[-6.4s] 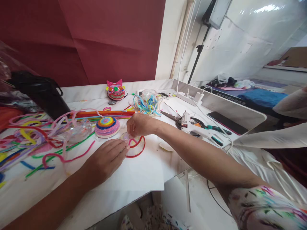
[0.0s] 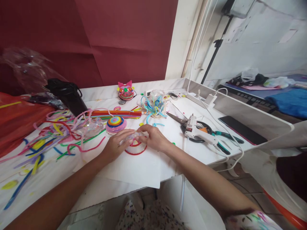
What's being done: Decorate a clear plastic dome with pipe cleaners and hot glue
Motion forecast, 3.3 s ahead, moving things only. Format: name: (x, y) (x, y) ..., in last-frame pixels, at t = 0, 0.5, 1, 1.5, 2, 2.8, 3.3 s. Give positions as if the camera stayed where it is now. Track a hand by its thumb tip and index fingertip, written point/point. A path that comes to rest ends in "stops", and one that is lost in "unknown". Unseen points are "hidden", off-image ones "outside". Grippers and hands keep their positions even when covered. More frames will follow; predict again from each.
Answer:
left hand: (133, 140)/(135, 133) (131, 141)/(134, 133) (130, 143)/(135, 133) (129, 149)/(130, 132) (128, 153)/(130, 134) stops
right hand: (137, 138)/(137, 132) (137, 138)/(138, 133) (135, 138)/(137, 133) (151, 145)/(142, 136) (150, 144)/(143, 138) (136, 139)/(141, 141) (140, 134)/(139, 137)

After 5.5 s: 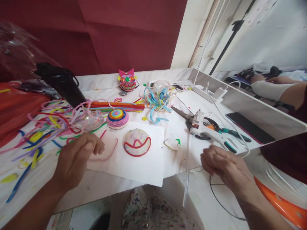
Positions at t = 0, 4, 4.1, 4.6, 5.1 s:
clear plastic dome with red pipe cleaner trim: (137, 142) (137, 142) (137, 142) (139, 142) (137, 131)

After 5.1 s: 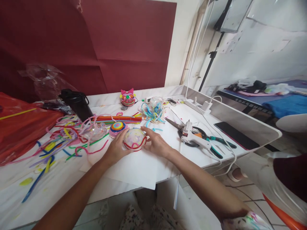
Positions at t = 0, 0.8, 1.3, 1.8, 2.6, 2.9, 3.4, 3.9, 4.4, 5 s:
clear plastic dome with red pipe cleaner trim: (135, 139) (135, 127) (136, 126) (135, 127) (135, 123) stops
left hand: (132, 149)/(129, 129) (131, 134)/(132, 115) (131, 133)/(132, 114) (129, 133)/(128, 116) (129, 130)/(128, 113) (129, 129)/(128, 113) (129, 129)/(127, 112) (127, 129)/(127, 113) (119, 145)/(119, 148) (118, 157)/(116, 152)
right hand: (144, 146)/(139, 127) (143, 133)/(139, 118) (143, 132)/(139, 118) (143, 131)/(139, 118) (143, 127)/(141, 114) (143, 127)/(141, 114) (142, 127)/(140, 114) (142, 126)/(139, 114) (155, 145)/(150, 147) (161, 161)/(153, 160)

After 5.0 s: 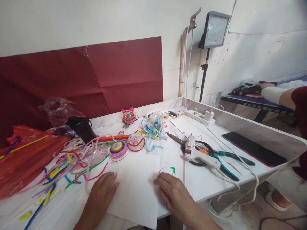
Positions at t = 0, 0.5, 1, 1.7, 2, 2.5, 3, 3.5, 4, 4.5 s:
white paper sheet: (130, 185) (130, 185) (130, 185) (130, 185) (130, 185) (130, 185) (130, 185) (130, 185) (129, 189) (122, 187)
left hand: (116, 183)/(116, 177) (116, 184)/(117, 176) (115, 180)/(116, 182) (109, 179)/(111, 179) (107, 179)/(108, 178) (102, 177)/(102, 174) (95, 183)/(95, 178) (107, 200)/(109, 195) (95, 217)/(99, 207) (109, 217)/(120, 208)
right hand: (163, 187)/(153, 187) (165, 189)/(157, 192) (172, 185)/(162, 185) (165, 178)/(157, 176) (165, 177)/(157, 177) (165, 170)/(158, 168) (164, 173)/(155, 173) outside/(135, 202) (147, 215)/(141, 215) (130, 229)/(126, 227)

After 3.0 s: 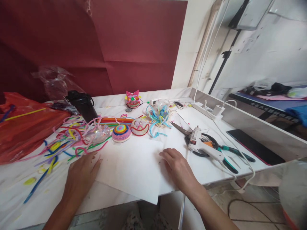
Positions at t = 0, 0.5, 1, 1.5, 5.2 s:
white paper sheet: (127, 164) (127, 164) (131, 169) (125, 166) (137, 182)
left hand: (98, 160)/(97, 155) (110, 177)/(112, 173) (100, 190)/(103, 182) (114, 191)/(124, 184) (139, 174)/(145, 162)
right hand: (168, 159)/(159, 158) (146, 205)/(138, 181) (150, 193)/(143, 193) (138, 205)/(133, 203) unknown

